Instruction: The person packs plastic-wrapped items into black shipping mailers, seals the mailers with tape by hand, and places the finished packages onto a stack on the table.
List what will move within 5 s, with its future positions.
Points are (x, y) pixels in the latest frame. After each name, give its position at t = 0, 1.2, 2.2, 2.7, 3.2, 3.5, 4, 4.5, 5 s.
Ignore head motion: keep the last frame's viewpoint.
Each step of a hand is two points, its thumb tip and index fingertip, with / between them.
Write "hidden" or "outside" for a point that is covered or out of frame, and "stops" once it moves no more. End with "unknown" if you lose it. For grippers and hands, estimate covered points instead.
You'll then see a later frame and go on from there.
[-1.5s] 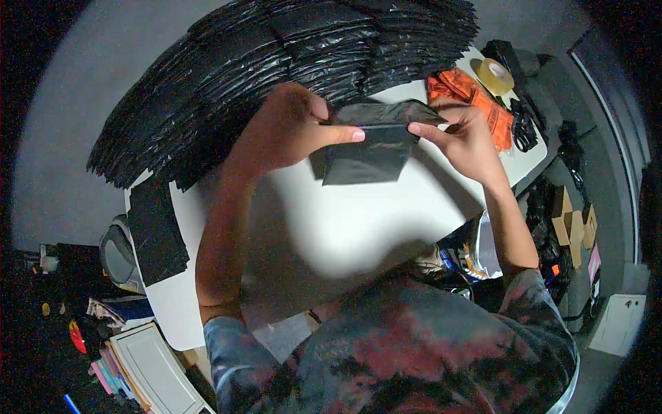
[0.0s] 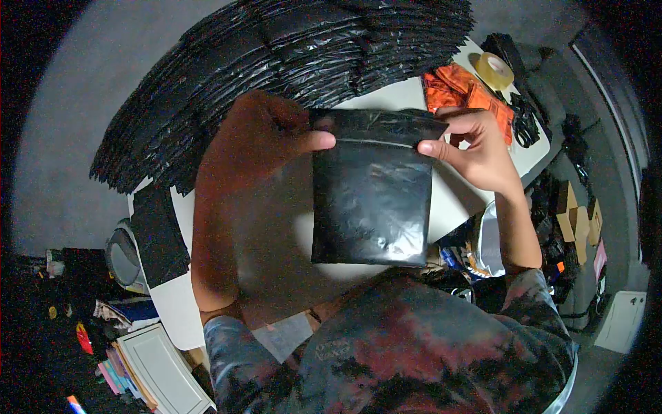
black plastic mailer: (372, 188) (353, 162) (348, 160) (347, 160) (347, 162) (351, 159) (300, 197) (294, 196) (293, 197)
left hand: (327, 146)/(299, 145) (345, 187)/(347, 146) (348, 182)/(339, 140) (348, 181)/(338, 142) (338, 168)/(337, 141) (335, 167)/(338, 140) (279, 211)/(281, 183) (196, 302)/(207, 281) (247, 328)/(267, 328)
right hand: (419, 146)/(442, 156) (392, 181)/(404, 186) (350, 178)/(343, 133) (351, 173)/(343, 134) (356, 169)/(345, 131) (367, 167)/(353, 135) (331, 195)/(307, 191) (325, 188)/(298, 193) (326, 192)/(298, 201)

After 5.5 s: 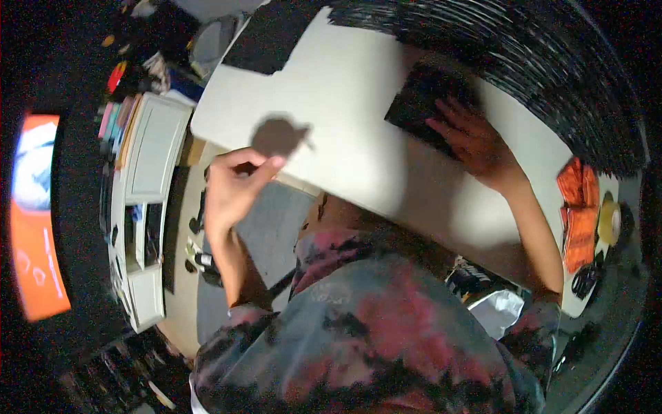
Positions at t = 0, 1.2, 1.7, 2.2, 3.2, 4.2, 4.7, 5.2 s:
black plastic mailer: (434, 111) (519, 161) (518, 159) (516, 157) (516, 154) (516, 156) (513, 150) (536, 156)
piece of clear tape: (281, 166) (534, 159) (546, 159) (515, 164) (515, 160) (516, 161) (511, 154) hidden
left hand: (277, 161)/(270, 173) (504, 167)/(529, 148) (502, 166)/(539, 147) (501, 165)/(513, 154) (498, 154)/(521, 144) (494, 155)/(518, 151) (501, 148)/(524, 131) (513, 88)/(525, 92)
right hand: (455, 136)/(431, 119) (532, 172)/(537, 156) (555, 169)/(555, 166) (519, 168)/(516, 163) (521, 170)/(520, 162) (529, 173)/(543, 156) (497, 186)/(520, 162) (577, 159)/(575, 161)

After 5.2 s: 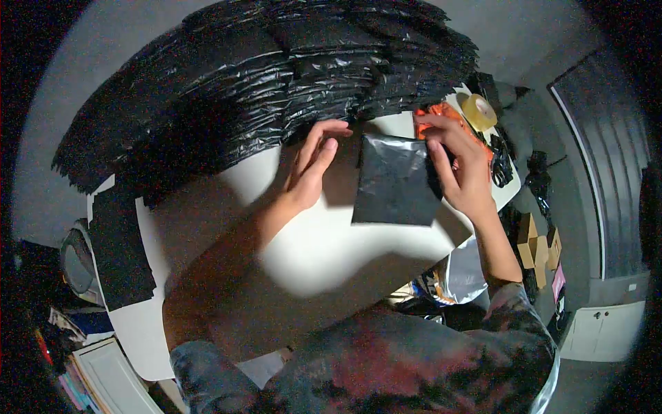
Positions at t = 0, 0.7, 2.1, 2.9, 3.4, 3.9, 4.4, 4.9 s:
black plastic mailer: (398, 180) (358, 192) (85, 39) (146, 51) (181, 11) hidden hidden hidden
plastic-wrapped orange item: (479, 148) (479, 148) (479, 148) (479, 148) (479, 148) (479, 148) (442, 176) (414, 188)
left hand: (335, 140)/(345, 125) (363, 213)/(359, 150) (346, 180)/(348, 154) (351, 182)/(351, 155) (345, 175)/(352, 157) (333, 168)/(347, 153) stops
right hand: (433, 145)/(431, 145) (353, 223)/(345, 178) unknown

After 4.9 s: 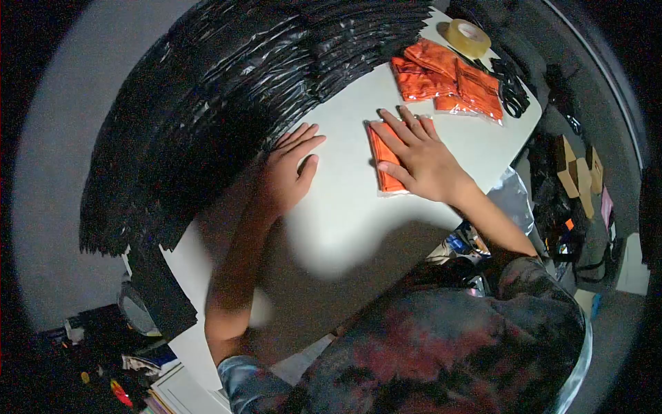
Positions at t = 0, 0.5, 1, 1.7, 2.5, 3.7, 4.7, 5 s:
plastic-wrapped orange item: (401, 154) (404, 157) (391, 140) (388, 142) (411, 136) (414, 137) (424, 130) (382, 123)
black plastic mailer: (161, 292) (161, 292) (161, 292) (160, 291) (332, 183) (330, 194) (311, 207) (311, 207)
left hand: (312, 157)/(321, 136) (312, 156)/(322, 137) (271, 242)/(278, 230) (157, 287)/(143, 282) (348, 212)/(335, 160) (343, 204)/(297, 165) (422, 170)/(413, 161) (369, 141)/(360, 140)
right hand: (380, 167)/(375, 123) (377, 170)/(369, 128) (374, 165)/(349, 130) (382, 163)/(353, 130) (405, 164)/(372, 117) (346, 217)/(318, 165) (395, 80)/(399, 84) (403, 158)/(399, 134)

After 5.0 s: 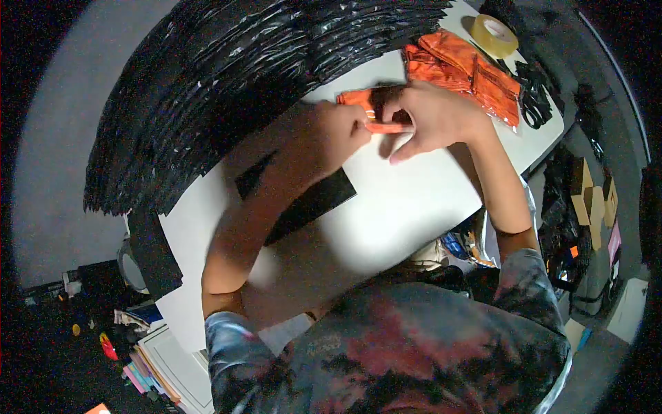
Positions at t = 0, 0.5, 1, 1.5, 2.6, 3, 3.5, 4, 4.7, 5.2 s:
plastic-wrapped orange item: (374, 112) (374, 106) (359, 96) (347, 77) (363, 104) (363, 119) (359, 113) (363, 113) (365, 114) (364, 120)
black plastic mailer: (295, 195) (295, 195) (295, 195) (295, 195) (294, 176) (302, 170) (294, 157) (310, 157) (324, 157) (325, 148)
left hand: (362, 129)/(354, 127) (350, 103)/(353, 100) (352, 121)/(337, 75) (339, 85)/(309, 38) (296, 151)/(291, 138) (295, 145)/(291, 131) (287, 113)/(286, 102) (298, 125)/(293, 114) (333, 127)/(330, 118) (338, 128)/(334, 120)
right hand: (395, 151)/(396, 126) (389, 112)/(389, 95) (383, 113)/(376, 93) (378, 76)/(375, 60) (391, 89)/(386, 76) (383, 101)/(376, 93) (388, 108)/(378, 92) (396, 96)/(389, 86) (378, 110)/(367, 95) (355, 115)/(351, 104)

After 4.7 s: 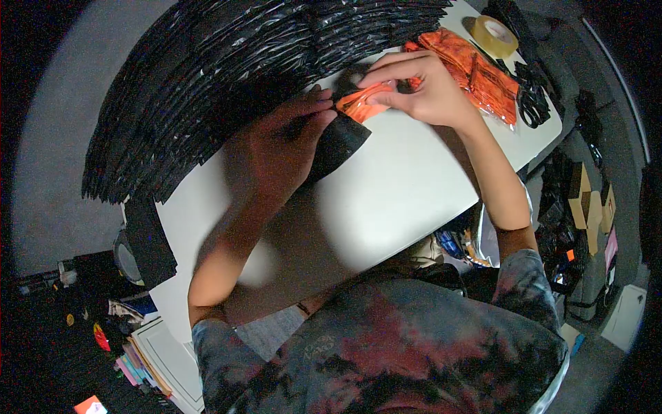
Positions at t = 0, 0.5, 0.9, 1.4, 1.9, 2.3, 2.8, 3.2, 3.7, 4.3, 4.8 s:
black plastic mailer: (321, 143) (321, 135) (312, 121) (324, 120) (344, 126) (348, 99) (248, 34) (210, 33) (250, 19) (249, 27) (224, 51)
left hand: (331, 116)/(328, 107) (335, 118)/(332, 110) (321, 81)/(320, 73) (346, 93)/(342, 85) (338, 101)/(325, 80) (338, 99)/(312, 64) (317, 67)/(289, 39) (225, 28)/(229, 25) (267, 53)/(256, 42) (266, 41)/(249, 24) (197, 24)/(205, 28)
right hand: (376, 101)/(365, 86) (353, 105)/(350, 95) (351, 114)/(343, 95) (357, 110)/(354, 94) (389, 113)/(368, 86) (418, 60)/(401, 18) outside outside outside outside outside

